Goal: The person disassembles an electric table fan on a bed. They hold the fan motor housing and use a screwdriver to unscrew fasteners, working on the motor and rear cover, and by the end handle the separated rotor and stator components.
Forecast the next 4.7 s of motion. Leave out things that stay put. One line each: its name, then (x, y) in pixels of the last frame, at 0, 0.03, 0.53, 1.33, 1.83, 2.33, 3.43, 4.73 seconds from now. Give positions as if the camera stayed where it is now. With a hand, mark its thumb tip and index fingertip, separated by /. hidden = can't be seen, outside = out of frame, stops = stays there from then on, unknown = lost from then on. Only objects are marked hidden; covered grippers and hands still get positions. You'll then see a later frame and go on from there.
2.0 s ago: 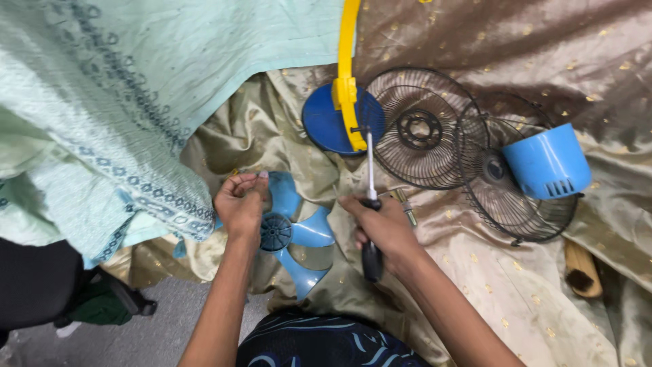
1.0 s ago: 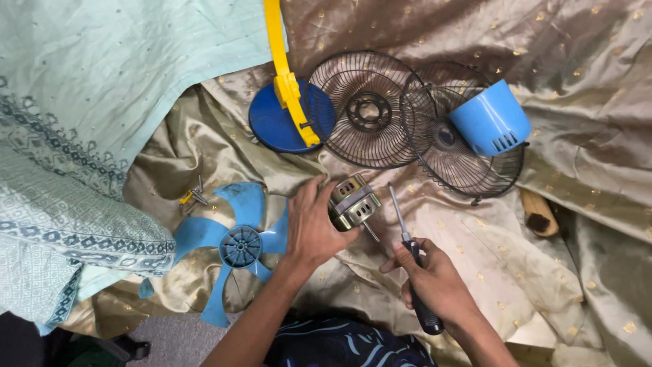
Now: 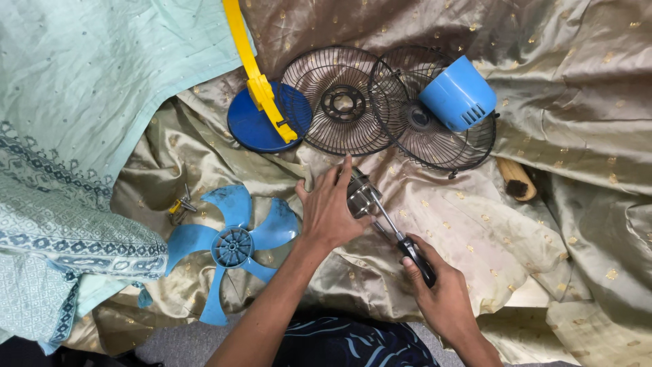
black-handled screwdriver: (405, 245) (404, 244) (413, 231) (405, 241) (411, 233) (413, 240) (407, 245) (413, 244)
metal fan motor: (360, 198) (359, 197) (362, 187) (369, 186) stops
left hand: (372, 221)/(346, 154) (370, 221)/(344, 151) (362, 212)/(345, 165) (372, 206)/(357, 166) (369, 209)/(363, 168) (364, 212)/(367, 173) (363, 212)/(363, 166) (369, 216)/(368, 173)
right hand: (403, 260)/(410, 236) (403, 261)/(410, 235) (413, 246)/(420, 226) (408, 255)/(410, 235) (411, 247)/(418, 224) (421, 235)/(413, 251) (409, 257)/(405, 250) (404, 256)/(408, 246)

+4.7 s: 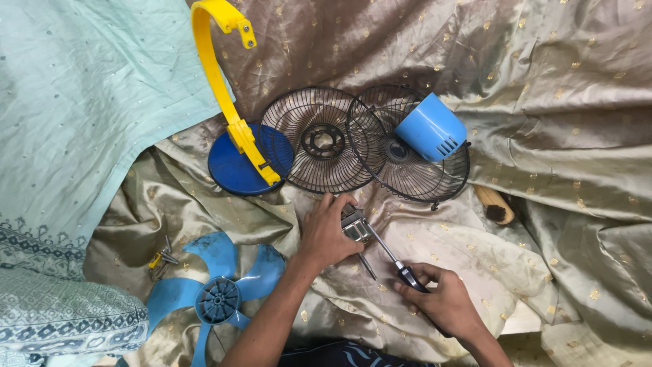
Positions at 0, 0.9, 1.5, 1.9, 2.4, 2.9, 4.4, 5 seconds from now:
black-handled screwdriver: (403, 272) (401, 279) (403, 276) (401, 277) (397, 279) (392, 280) (400, 278) (402, 278)
right hand: (395, 286)/(398, 275) (405, 284)/(397, 293) (405, 284)/(401, 278) (405, 284)/(397, 278) (402, 283)/(391, 278) (396, 282)/(386, 279) (398, 287)/(393, 276) (398, 284)/(400, 288)

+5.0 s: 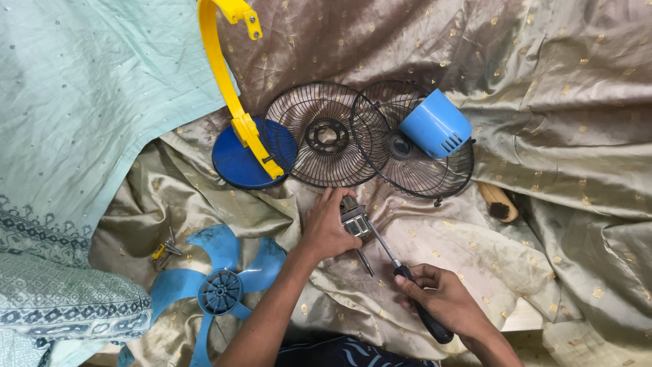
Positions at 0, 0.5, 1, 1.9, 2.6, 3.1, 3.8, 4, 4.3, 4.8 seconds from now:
metal fan motor: (354, 219) (354, 219) (353, 219) (354, 220) (352, 219) (352, 220) (341, 223) stops
left hand: (355, 245)/(351, 197) (357, 245)/(352, 199) (356, 244)/(352, 199) (355, 245)/(352, 199) (354, 245)/(351, 200) (351, 246)/(350, 201) (351, 199)/(348, 191) (354, 203)/(349, 190) (362, 201)/(348, 193) (360, 199)/(347, 192)
right hand: (400, 280)/(401, 284) (393, 280)/(398, 279) (392, 283)/(394, 277) (390, 283)/(387, 283) (399, 279)/(392, 281) (401, 278)/(396, 291) (397, 279)/(394, 278) (408, 277)/(395, 280) (403, 283)/(397, 276) (408, 275)/(400, 277)

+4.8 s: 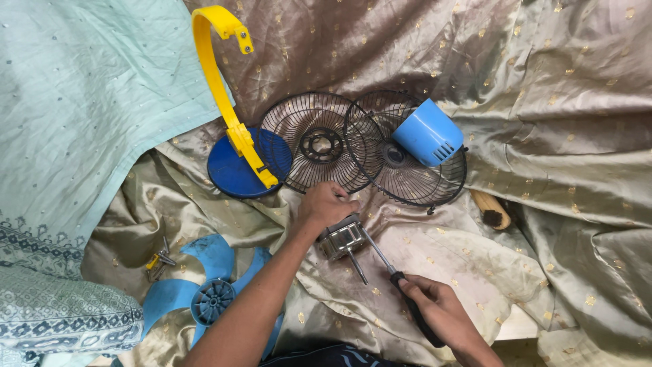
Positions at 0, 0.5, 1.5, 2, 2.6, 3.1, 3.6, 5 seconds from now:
right hand: (404, 283)/(397, 286) (390, 292)/(391, 285) (392, 296)/(389, 294) (389, 297)/(386, 306) (386, 298)/(385, 307) (388, 297)/(377, 299) (397, 291)/(384, 303) (392, 296)/(391, 275)

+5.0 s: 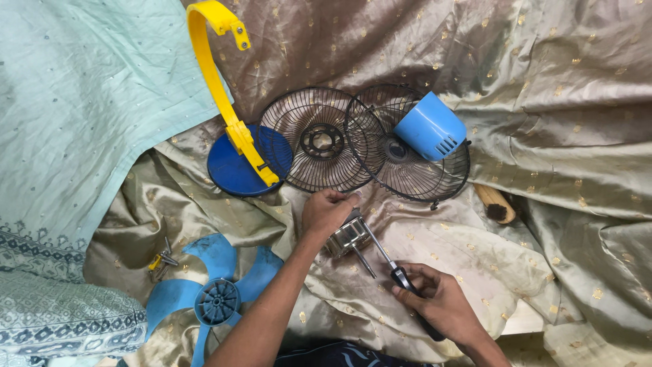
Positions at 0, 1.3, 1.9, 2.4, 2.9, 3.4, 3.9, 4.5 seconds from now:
black-handled screwdriver: (398, 275) (398, 277) (399, 276) (398, 275) (403, 270) (415, 277) (408, 290) (413, 292)
right hand: (396, 292)/(395, 271) (403, 286)/(398, 273) (398, 288)/(398, 272) (401, 291)/(398, 268) (398, 284)/(404, 264) (398, 283)/(398, 275) (394, 294)/(392, 284) (398, 294)/(396, 284)

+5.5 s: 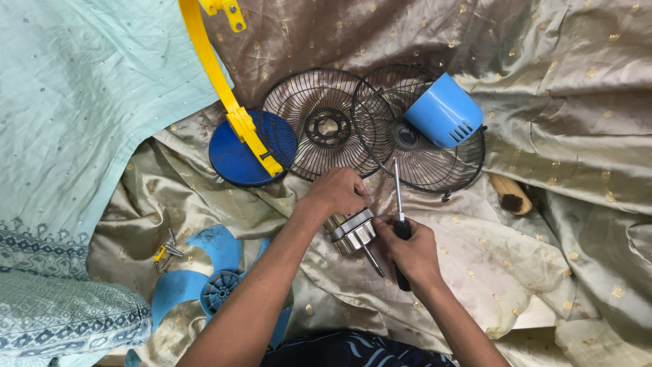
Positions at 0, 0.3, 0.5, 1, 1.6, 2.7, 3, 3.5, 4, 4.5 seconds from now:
black-handled screwdriver: (401, 226) (398, 220) (396, 218) (394, 215) (394, 216) (427, 250) (392, 211) (267, 224) (391, 194) (381, 182)
long thin metal screw: hidden hidden hidden hidden hidden (399, 240) (365, 207) (180, 242) hidden hidden
left hand: (367, 203)/(363, 197) (377, 195)/(364, 195) (363, 195)/(362, 192) (355, 200)/(348, 197) (363, 196)/(358, 192) (379, 208)/(370, 197) (367, 203)/(367, 199) (191, 226)/(177, 226) (332, 196)/(335, 187) (333, 205)/(338, 198)
right hand: (377, 224)/(376, 230) (375, 219)/(376, 230) (374, 217)/(375, 228) (375, 215)/(376, 227) (374, 216)/(376, 228) (407, 246)/(402, 252) (371, 213)/(369, 223) (239, 233)/(245, 238) (387, 198)/(384, 183) (371, 186)/(382, 179)

